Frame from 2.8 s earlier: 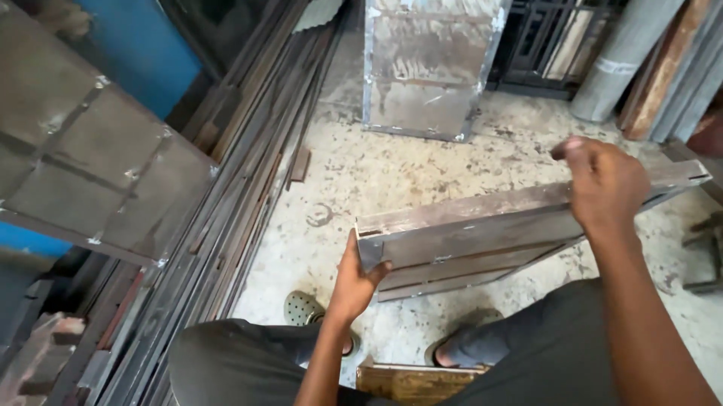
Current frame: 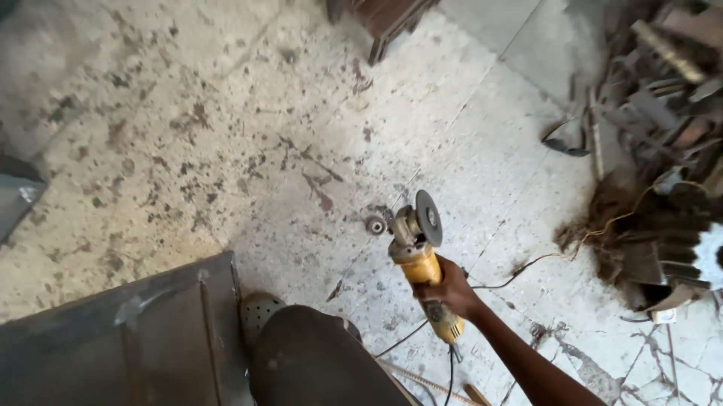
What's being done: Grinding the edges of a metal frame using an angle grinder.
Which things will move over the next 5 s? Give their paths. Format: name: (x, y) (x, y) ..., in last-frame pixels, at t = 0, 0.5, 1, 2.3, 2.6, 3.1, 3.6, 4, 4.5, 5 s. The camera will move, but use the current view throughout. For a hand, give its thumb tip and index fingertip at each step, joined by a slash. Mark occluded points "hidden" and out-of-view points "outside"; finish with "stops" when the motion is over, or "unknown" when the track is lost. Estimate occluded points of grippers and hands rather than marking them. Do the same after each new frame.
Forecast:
welded metal frame panel: hidden (123, 323) outside hidden hidden hidden hidden hidden hidden hidden
yellow angle grinder: (423, 268) (475, 322) outside outside outside outside outside outside outside outside
right hand: (418, 294)/(416, 271) (474, 372)/(445, 305) outside/(478, 386) outside outside outside outside outside outside outside

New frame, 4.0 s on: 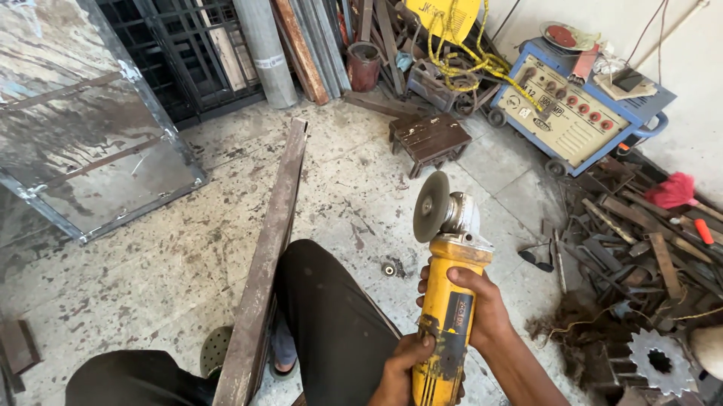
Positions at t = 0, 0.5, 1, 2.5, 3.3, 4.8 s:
yellow angle grinder: (450, 290) (452, 289) (452, 290) (452, 290) (468, 286) (469, 287)
left hand: (426, 337)/(452, 351) (429, 339)/(451, 340) (429, 341)/(454, 346) (431, 340)/(455, 345) (454, 365)/(466, 331) (462, 367)/(466, 334)
right hand: (454, 272)/(432, 261) (455, 273)/(433, 261) (453, 274)/(432, 261) (456, 275)/(431, 265) (495, 268)/(448, 258) (498, 268)/(452, 256)

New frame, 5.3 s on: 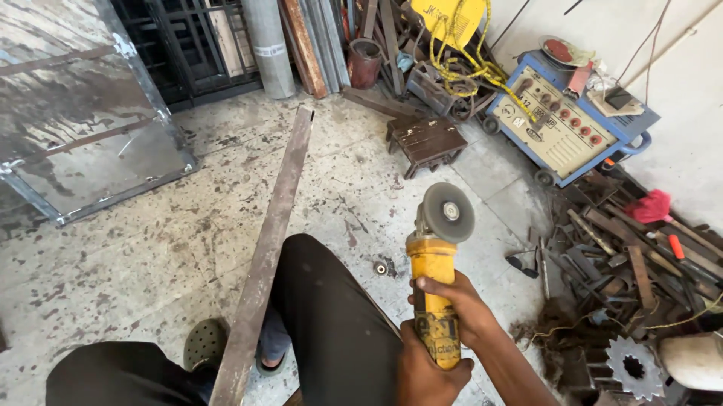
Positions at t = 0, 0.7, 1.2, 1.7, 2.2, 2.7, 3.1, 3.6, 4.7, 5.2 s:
yellow angle grinder: (435, 273) (449, 245) (450, 245) (451, 246) (452, 247) (453, 248) (450, 250) (453, 256) stops
left hand: (468, 358)/(425, 324) (482, 323)/(442, 297) (481, 311)/(445, 285) (481, 314)/(446, 284) (481, 316)/(445, 282) (480, 319)/(445, 283) (479, 321)/(444, 285) (487, 327)/(444, 286) stops
right hand: (425, 280)/(419, 274) (434, 260)/(437, 249) (433, 255)/(436, 244) (434, 257)/(438, 245) (435, 258)/(438, 246) (436, 259)/(439, 247) (435, 262)/(438, 250) (436, 269)/(441, 250) stops

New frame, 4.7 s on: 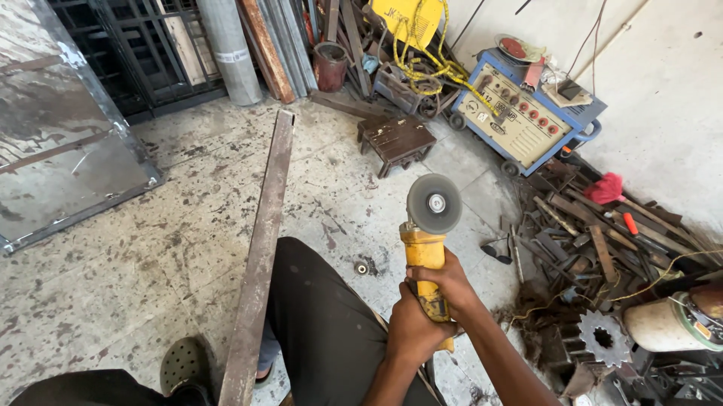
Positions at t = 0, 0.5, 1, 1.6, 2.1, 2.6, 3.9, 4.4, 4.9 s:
yellow angle grinder: (427, 259) (427, 259) (430, 285) (410, 296) (407, 297) (404, 298) (405, 294) (398, 300) (401, 298)
left hand: (462, 326)/(421, 291) (462, 327)/(420, 290) (435, 311)/(410, 313) (404, 267)/(359, 220) (399, 269)/(353, 221) (400, 268)/(351, 220) (401, 279)/(388, 231) (385, 286)/(397, 255) (375, 292)/(349, 286)
right hand: (410, 273)/(414, 253) (410, 273)/(414, 253) (417, 299)/(418, 271) (393, 315)/(392, 284) (391, 317)/(390, 282) (390, 320)/(388, 282) (394, 310)/(393, 274) (385, 323)/(393, 280) (387, 318)/(396, 280)

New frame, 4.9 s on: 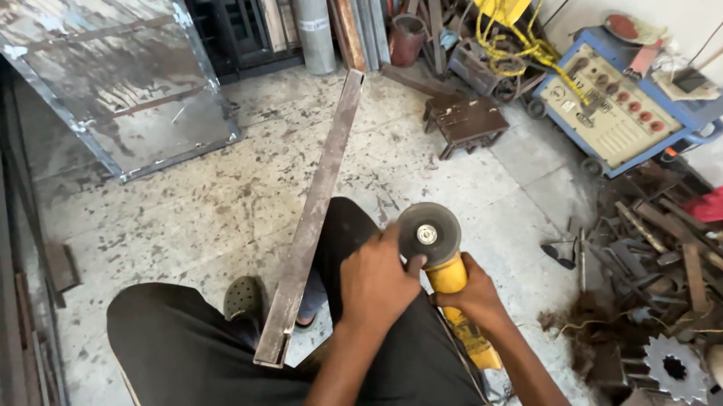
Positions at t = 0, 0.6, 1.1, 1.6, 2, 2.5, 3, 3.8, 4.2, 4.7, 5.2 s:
yellow angle grinder: (450, 281) (469, 291) (480, 342) (477, 399) (457, 403) (444, 387) (429, 405) (429, 384) (440, 397) (427, 389) (427, 394)
left hand: (425, 269)/(399, 259) (466, 275)/(423, 208) (451, 346)/(413, 234) (437, 344)/(406, 299) (407, 332)/(409, 323) (374, 338)/(376, 350) (354, 344)/(363, 351) (334, 367)/(339, 351) (312, 328)/(322, 317) (308, 340)/(327, 328) (343, 312)/(350, 299)
right hand: (432, 299)/(446, 263) (456, 298)/(470, 250) (484, 320)/(454, 310) (444, 312)/(400, 334) (422, 338)/(402, 348) (412, 325)/(393, 331) (363, 316)/(340, 306) (383, 310)/(365, 312) (385, 306)/(367, 308) (381, 301)/(360, 301) (333, 319)/(316, 328)

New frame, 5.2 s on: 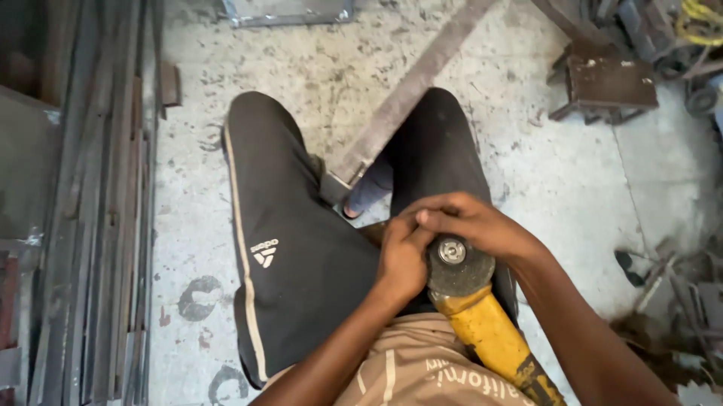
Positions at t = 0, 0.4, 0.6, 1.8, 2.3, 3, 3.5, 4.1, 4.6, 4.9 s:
welded metal frame panel: (409, 92) (409, 92) (409, 92) (409, 92) (429, 44) (424, 107) stops
yellow angle grinder: (483, 325) (488, 344) (485, 344) (530, 264) (654, 208) (658, 129) (607, 61) (596, 46) stops
left hand: (431, 221)/(439, 214) (446, 235)/(456, 231) (443, 240)/(455, 231) (535, 208)/(530, 207) (434, 101)/(406, 38) (574, 226)/(621, 176) (630, 125)/(588, 81) (643, 87)/(623, 59) (637, 93)/(611, 66) (639, 93)/(610, 66)
right hand: (423, 219)/(399, 224) (437, 230)/(424, 235) (433, 234)/(420, 237) (552, 233)/(487, 225) (717, 212)/(640, 175) outside/(637, 113) (619, 14)/(597, 34) (565, 24)/(566, 28) (560, 35)/(561, 36) (557, 34)/(560, 31)

